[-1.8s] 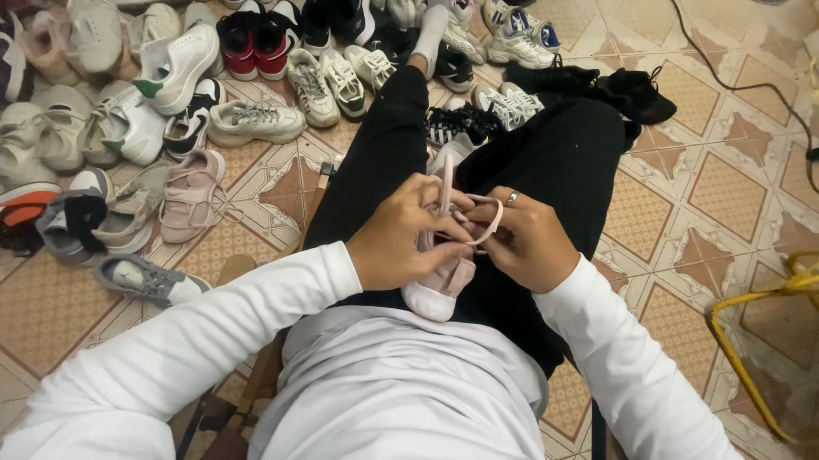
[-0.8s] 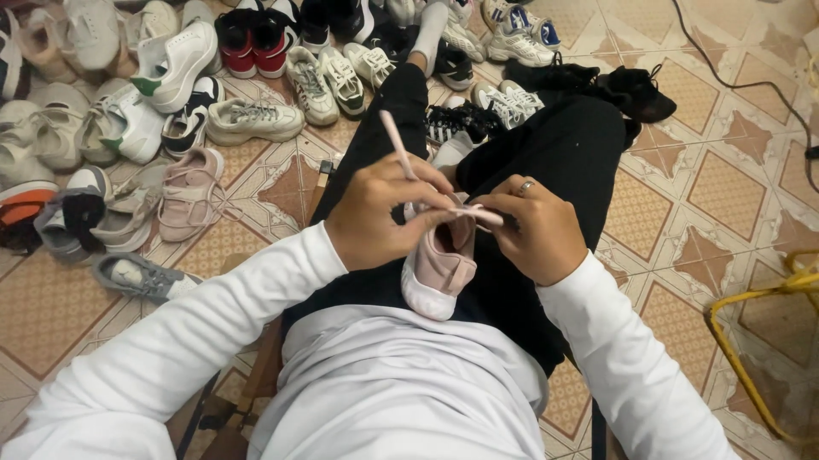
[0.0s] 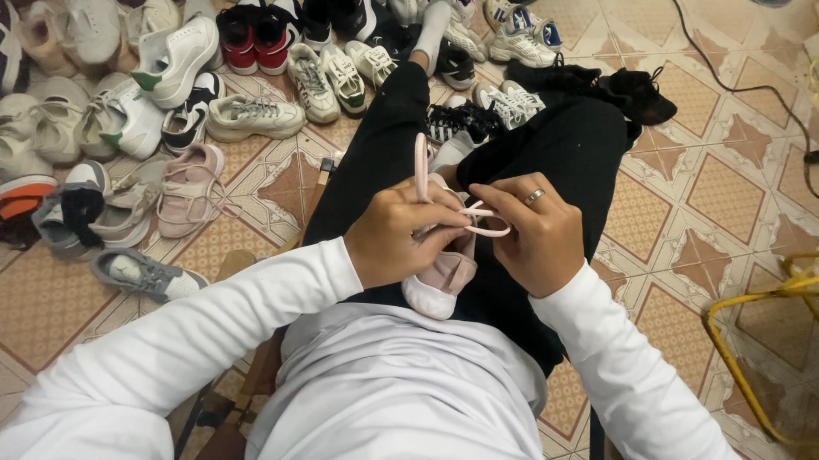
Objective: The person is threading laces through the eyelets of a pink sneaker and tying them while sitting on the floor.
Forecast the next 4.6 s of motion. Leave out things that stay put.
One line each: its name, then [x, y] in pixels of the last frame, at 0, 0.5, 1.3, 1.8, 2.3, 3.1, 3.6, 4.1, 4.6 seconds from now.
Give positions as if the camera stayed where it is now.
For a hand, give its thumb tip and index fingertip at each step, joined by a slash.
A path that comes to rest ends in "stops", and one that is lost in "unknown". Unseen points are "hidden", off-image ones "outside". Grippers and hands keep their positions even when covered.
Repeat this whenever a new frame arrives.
pink shoelace: [467, 215] [453, 194] [465, 206] [465, 221] [463, 212] [458, 197] [464, 214] [436, 293] [465, 176]
left hand: [463, 226]/[468, 227] [455, 203]/[461, 205] [468, 245]/[469, 242] [462, 241]/[464, 238] [459, 229]/[464, 228] [453, 203]/[454, 202] [442, 245]/[443, 242] [378, 362]/[387, 359] [438, 177]/[433, 171]
right hand: [494, 203]/[476, 191] [513, 180]/[501, 179] [486, 213]/[477, 209] [475, 222]/[470, 226] [476, 219]/[471, 220] [481, 213]/[484, 212] [477, 223]/[477, 219] [458, 242]/[454, 242] [515, 174]/[511, 177]

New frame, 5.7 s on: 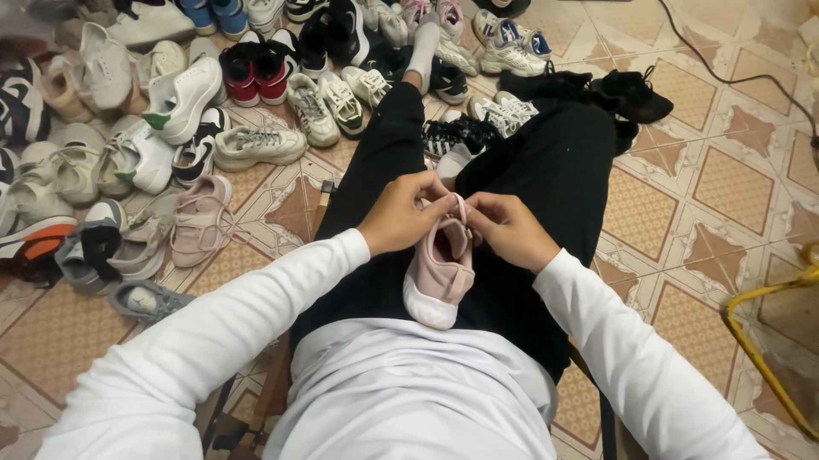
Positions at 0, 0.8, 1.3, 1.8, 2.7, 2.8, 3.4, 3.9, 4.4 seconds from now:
pink sneaker with white sole and strap: [440, 259] [463, 239] [440, 256] [448, 251] [452, 262] [450, 261] [451, 250] stops
pink shoelace: [458, 204] [506, 210] [458, 208] [460, 225] [470, 167] [469, 166] [475, 161] [499, 164] [494, 179]
left hand: [449, 199]/[449, 200] [469, 256]/[458, 271] [431, 201]/[436, 208] [428, 200]/[430, 206] [456, 189]/[454, 184] [461, 195]/[463, 182] [480, 170]/[472, 164] [483, 158]/[481, 147] [460, 169]/[462, 165]
right hand: [465, 211]/[458, 221] [582, 188]/[553, 194] [487, 242]/[470, 253] [475, 253]/[465, 270] [476, 233]/[465, 247] [473, 230]/[465, 242] [474, 219]/[461, 226] [460, 250]/[446, 253] [505, 238]/[483, 241]

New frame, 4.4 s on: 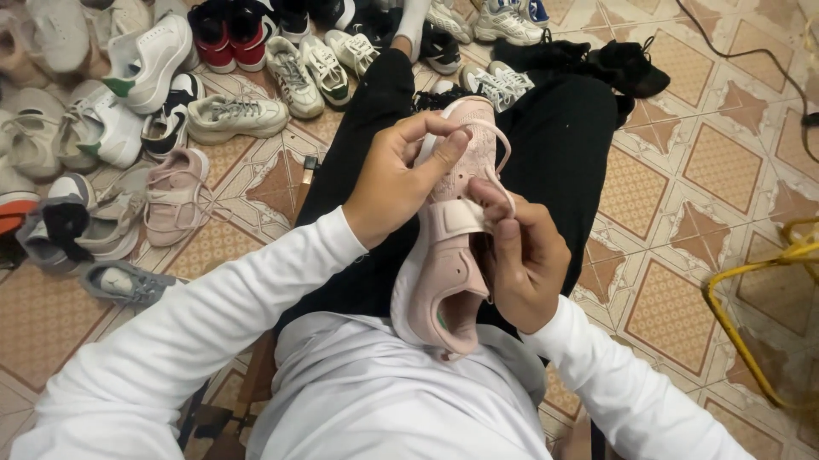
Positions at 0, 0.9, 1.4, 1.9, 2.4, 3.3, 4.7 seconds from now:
pink sneaker with white sole and strap: [450, 230] [455, 236] [441, 233] [446, 236] [447, 237] [442, 240] [446, 254]
pink shoelace: [498, 158] [519, 154] [510, 181] [529, 184] [529, 188] [506, 195] [497, 175]
left hand: [460, 146]/[462, 142] [464, 153]/[467, 149] [457, 144]/[461, 137] [465, 155]/[466, 146] [463, 159]/[465, 149] [465, 165]/[465, 154] [482, 198]/[474, 185]
right hand: [508, 224]/[483, 226] [540, 179]/[510, 168] [494, 205]/[481, 190] [500, 194]/[501, 180] [497, 192]/[501, 183] [460, 217]/[482, 194] [487, 205]/[489, 196]

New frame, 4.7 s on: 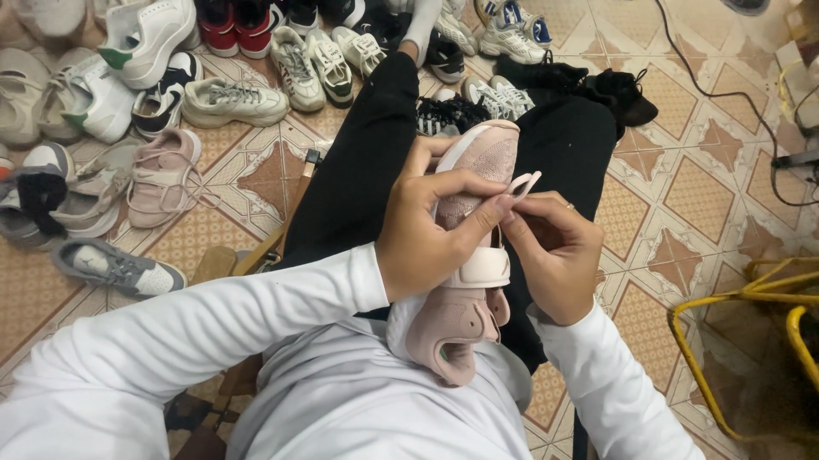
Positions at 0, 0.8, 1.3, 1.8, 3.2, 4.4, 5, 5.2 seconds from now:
pink sneaker with white sole and strap: [461, 262] [462, 271] [462, 268] [471, 272] [452, 261] [474, 237] [491, 240] [490, 238]
pink shoelace: [520, 189] [518, 201] [515, 194] [528, 204] [479, 182] [491, 170] [506, 173] [508, 171]
left hand: [507, 210]/[499, 197] [506, 224]/[506, 210] [500, 211]/[497, 202] [515, 226]/[515, 215] [476, 209]/[475, 195] [478, 199]/[472, 186] [497, 204]/[494, 186] [494, 203]/[494, 186]
right hand: [503, 217]/[505, 208] [496, 242]/[497, 234] [499, 235]/[499, 228] [503, 241]/[499, 226] [459, 217]/[454, 204] [492, 206]/[490, 196] [499, 212]/[492, 201] [494, 209]/[485, 198]

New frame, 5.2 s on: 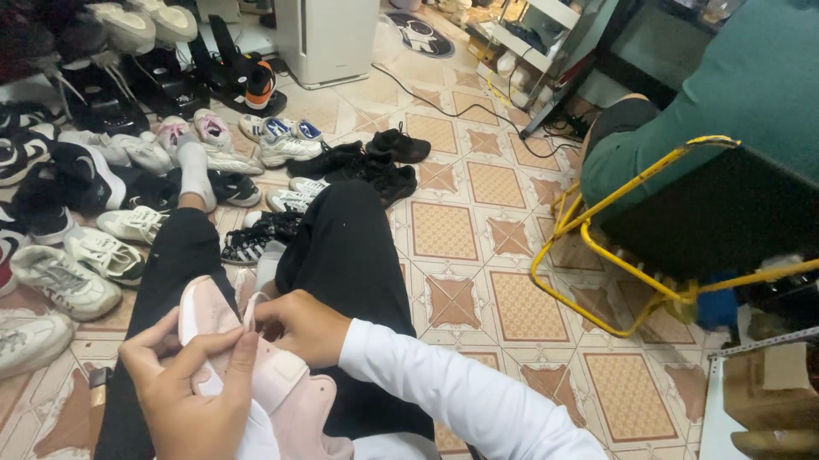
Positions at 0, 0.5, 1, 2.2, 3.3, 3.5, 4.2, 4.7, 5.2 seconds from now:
pink sneaker with white sole and strap: [266, 381] [269, 383] [273, 387] [277, 395] [275, 398] [272, 399] [255, 405] [248, 408] [243, 413]
pink shoelace: [252, 310] [251, 311] [258, 314] [260, 303] [261, 291] [261, 293] [262, 298] [259, 302] [254, 312]
left hand: [249, 349]/[238, 336] [253, 350]/[244, 339] [256, 347]/[247, 336] [247, 323]/[248, 317] [239, 338]/[197, 291] [231, 336]/[204, 287] [214, 321]/[201, 275] [204, 325]/[190, 278] [195, 334]/[182, 283]
right hand: [258, 350]/[250, 342] [260, 348]/[263, 344] [272, 354]/[276, 346] [266, 315]/[277, 330] [262, 294]/[261, 303] [261, 299]/[256, 300] [257, 311]/[253, 304] [252, 320]/[251, 310] [245, 331]/[249, 327]

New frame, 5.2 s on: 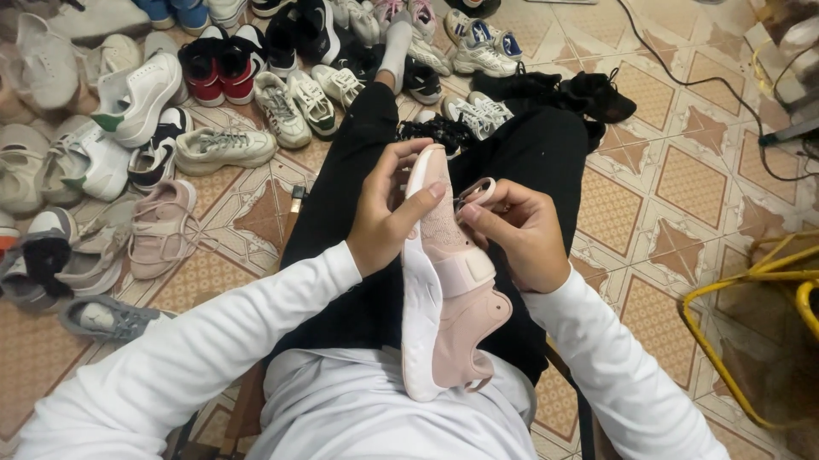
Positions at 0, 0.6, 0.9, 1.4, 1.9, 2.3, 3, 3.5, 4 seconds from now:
pink shoelace: [477, 193] [463, 199] [463, 197] stops
right hand: [464, 206]/[467, 204] [467, 210]/[463, 223] [466, 214]/[462, 224] [463, 215]/[466, 230] [464, 200]/[453, 209] [463, 205]/[455, 213] [464, 217]/[464, 226] [466, 203]/[449, 206] [464, 210]/[445, 205]

